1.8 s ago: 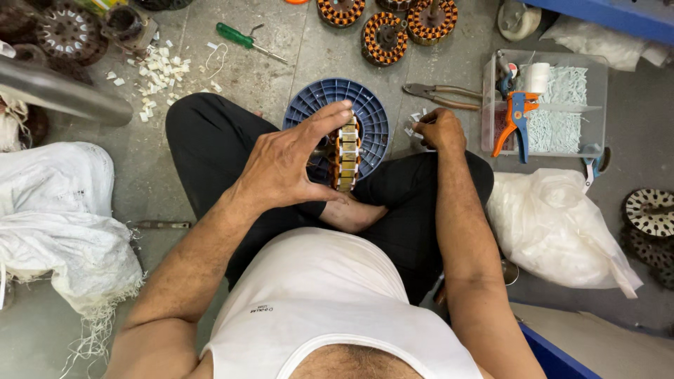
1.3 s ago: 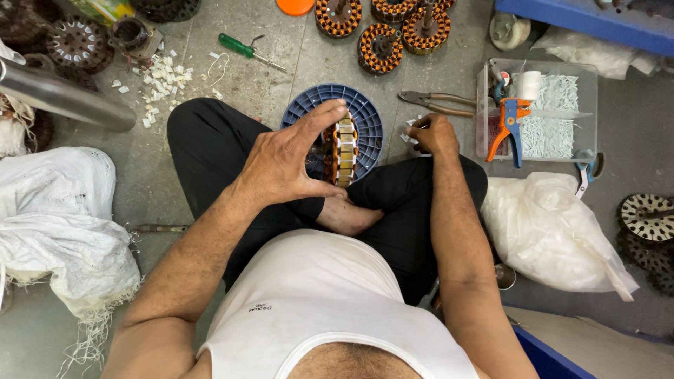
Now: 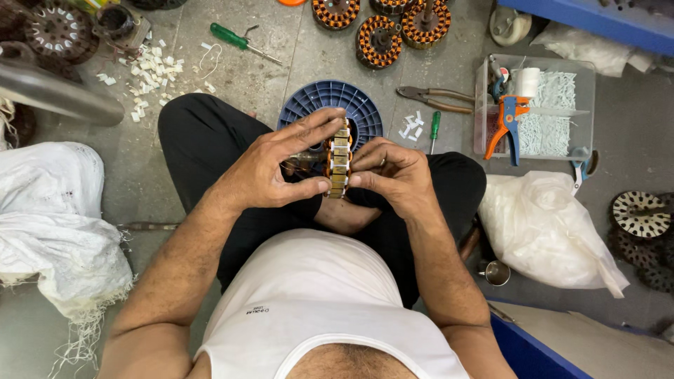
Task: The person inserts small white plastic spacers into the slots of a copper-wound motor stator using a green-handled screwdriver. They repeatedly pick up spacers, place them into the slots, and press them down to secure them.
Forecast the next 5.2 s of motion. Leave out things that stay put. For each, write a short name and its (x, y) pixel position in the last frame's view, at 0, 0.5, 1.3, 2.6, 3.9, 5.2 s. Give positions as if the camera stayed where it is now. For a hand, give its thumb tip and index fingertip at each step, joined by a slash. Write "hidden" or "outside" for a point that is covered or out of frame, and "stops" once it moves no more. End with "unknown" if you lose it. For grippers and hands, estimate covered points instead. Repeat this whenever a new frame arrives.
copper-wound stator with white spacers: (338, 158) (334, 158) (333, 155) (291, 10) outside outside
left hand: (327, 190)/(339, 125) (321, 186)/(338, 121) (319, 177)/(333, 117) (302, 62)/outside unknown
right hand: (353, 181)/(356, 168) (347, 178)/(353, 171) (347, 171)/(349, 165) (385, 135)/(386, 135) (377, 135)/(379, 136) (359, 143)/(360, 143)

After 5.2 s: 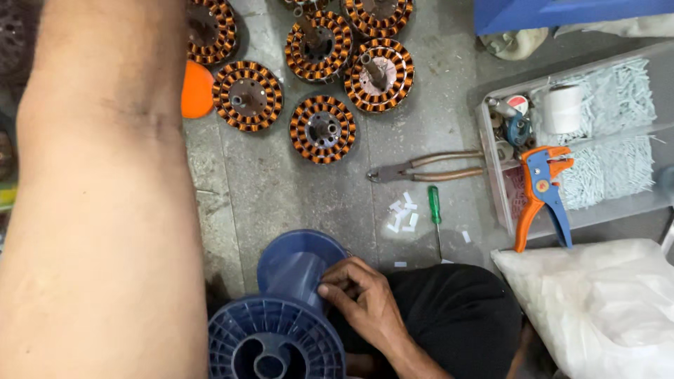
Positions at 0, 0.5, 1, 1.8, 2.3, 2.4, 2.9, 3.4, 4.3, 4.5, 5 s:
copper-wound stator with metal shaft: hidden hidden (167, 13) outside (264, 365) (263, 363) (271, 359) (271, 357) outside outside outside
right hand: (322, 290)/(324, 284) (323, 303)/(326, 295) (362, 273)/(363, 267) (331, 377)/(339, 372) outside/(289, 378) outside/(285, 378) (293, 369)/(297, 355) (299, 360)/(299, 347) outside outside outside

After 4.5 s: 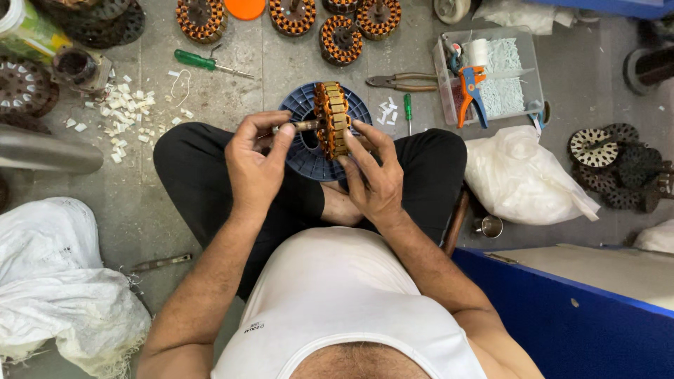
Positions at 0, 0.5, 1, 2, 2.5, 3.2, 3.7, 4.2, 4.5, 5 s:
green-handled screwdriver: (409, 115) (409, 115) (409, 115) (409, 115) (409, 115) (409, 115) (409, 115) (417, 94) (445, 97) (359, 146)
left hand: (290, 126)/(284, 117) (308, 138)/(306, 123) (314, 141)/(310, 121) (321, 145)/(317, 124) (319, 141)/(316, 122) (298, 119)/(294, 94) (317, 136)/(298, 89) (325, 150)/(323, 100) (325, 148)/(327, 94) (337, 168)/(325, 96)
right hand: (342, 157)/(345, 133) (330, 165)/(322, 146) (336, 158)/(337, 136) (341, 157)/(331, 138) (338, 156)/(338, 137) (335, 173)/(346, 152) (410, 126)/(422, 114) (412, 100)/(420, 87) (422, 111)/(446, 92) (351, 145)/(372, 126)

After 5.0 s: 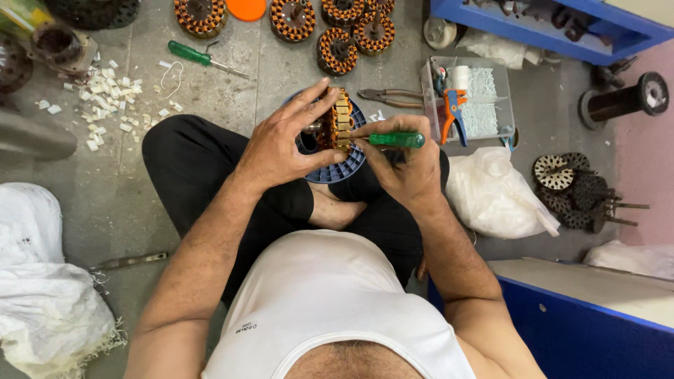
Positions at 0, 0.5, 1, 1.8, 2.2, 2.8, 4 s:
green-handled screwdriver: (383, 139) (337, 171) (495, 122) (534, 137) (495, 157) (523, 140) (515, 153)
left hand: (344, 164)/(338, 93) (348, 164)/(343, 94) (346, 157)/(344, 94) (337, 140)/(345, 96) stops
right hand: (362, 142)/(386, 124) (342, 148)/(347, 132) (372, 136)/(392, 113) (377, 147)/(412, 135) (367, 151)/(399, 146) (370, 143)/(400, 134) (377, 150)/(400, 149)

